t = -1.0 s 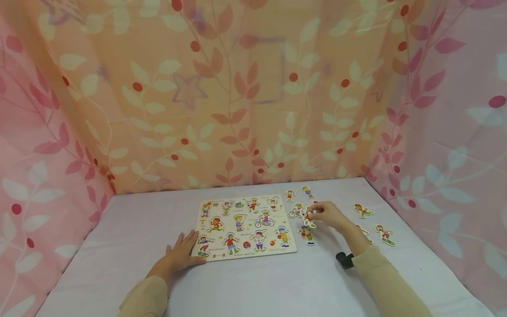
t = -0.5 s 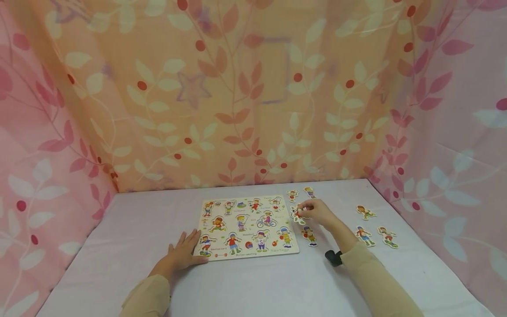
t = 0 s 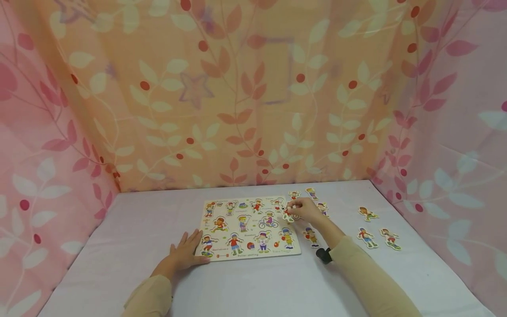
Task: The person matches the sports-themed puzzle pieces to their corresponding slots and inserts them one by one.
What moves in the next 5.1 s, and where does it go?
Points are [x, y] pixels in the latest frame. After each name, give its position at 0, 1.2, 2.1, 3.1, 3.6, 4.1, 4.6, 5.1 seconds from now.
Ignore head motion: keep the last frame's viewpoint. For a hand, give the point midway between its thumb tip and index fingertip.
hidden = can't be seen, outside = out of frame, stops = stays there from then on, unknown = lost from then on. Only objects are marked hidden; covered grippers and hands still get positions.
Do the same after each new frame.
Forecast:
red-shirted soccer player puzzle piece: [288, 214] [270, 211] [258, 207] stops
right hand: [287, 210] [268, 208] [256, 205] [273, 197] [300, 192] [318, 192] [307, 193] [301, 194]

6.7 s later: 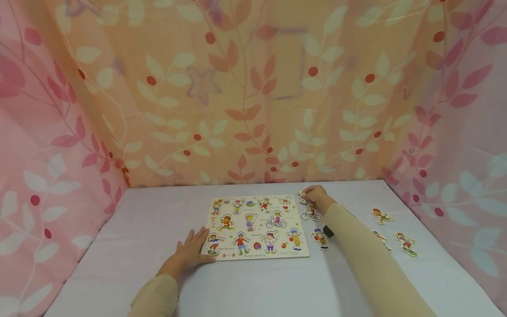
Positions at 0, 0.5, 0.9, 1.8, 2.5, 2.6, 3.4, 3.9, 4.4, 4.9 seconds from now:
child in red shorts puzzle piece: [303, 197] [300, 199] [295, 201] [287, 204] stops
right hand: [302, 196] [299, 196] [294, 199] [285, 202] [282, 205] [282, 205] [283, 206] [293, 197] [322, 193] [353, 200]

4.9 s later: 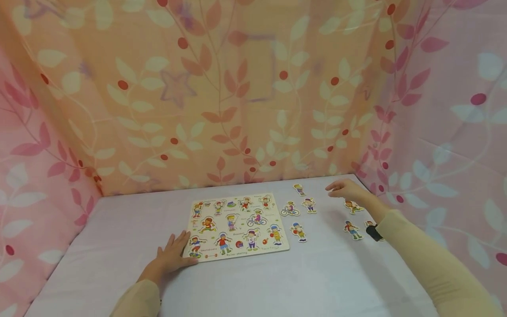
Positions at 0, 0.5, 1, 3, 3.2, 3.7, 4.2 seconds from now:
yellow-shirted runner puzzle piece: [353, 207] [353, 207] [353, 207] [351, 207] [349, 205] [344, 203] [335, 203]
right hand: [327, 193] [346, 197] [356, 203] [353, 208] [350, 206] [344, 205] [334, 204]

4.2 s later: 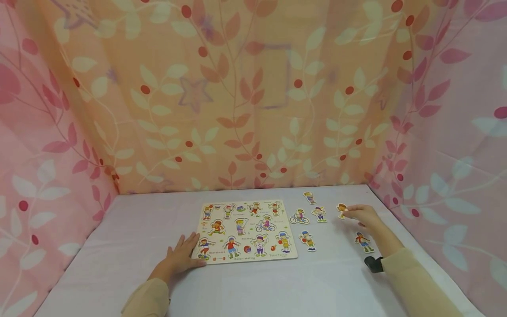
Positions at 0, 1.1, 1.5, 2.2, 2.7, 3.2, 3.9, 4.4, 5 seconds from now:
yellow-shirted runner puzzle piece: [345, 212] [314, 215] [305, 217] [290, 219] [279, 220] [268, 222] [252, 226] [240, 227] [228, 228]
right hand: [345, 214] [314, 217] [306, 220] [289, 221] [279, 221] [266, 224] [251, 229] [239, 228] [226, 229]

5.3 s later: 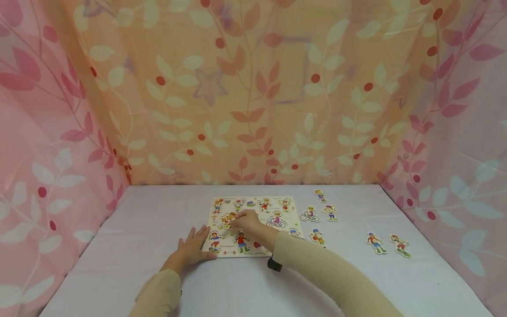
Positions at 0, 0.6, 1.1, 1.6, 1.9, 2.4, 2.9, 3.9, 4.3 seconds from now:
right hand: [230, 223] [224, 223] [227, 226] [227, 224] [229, 220] [252, 205] [282, 197] [313, 184] unknown

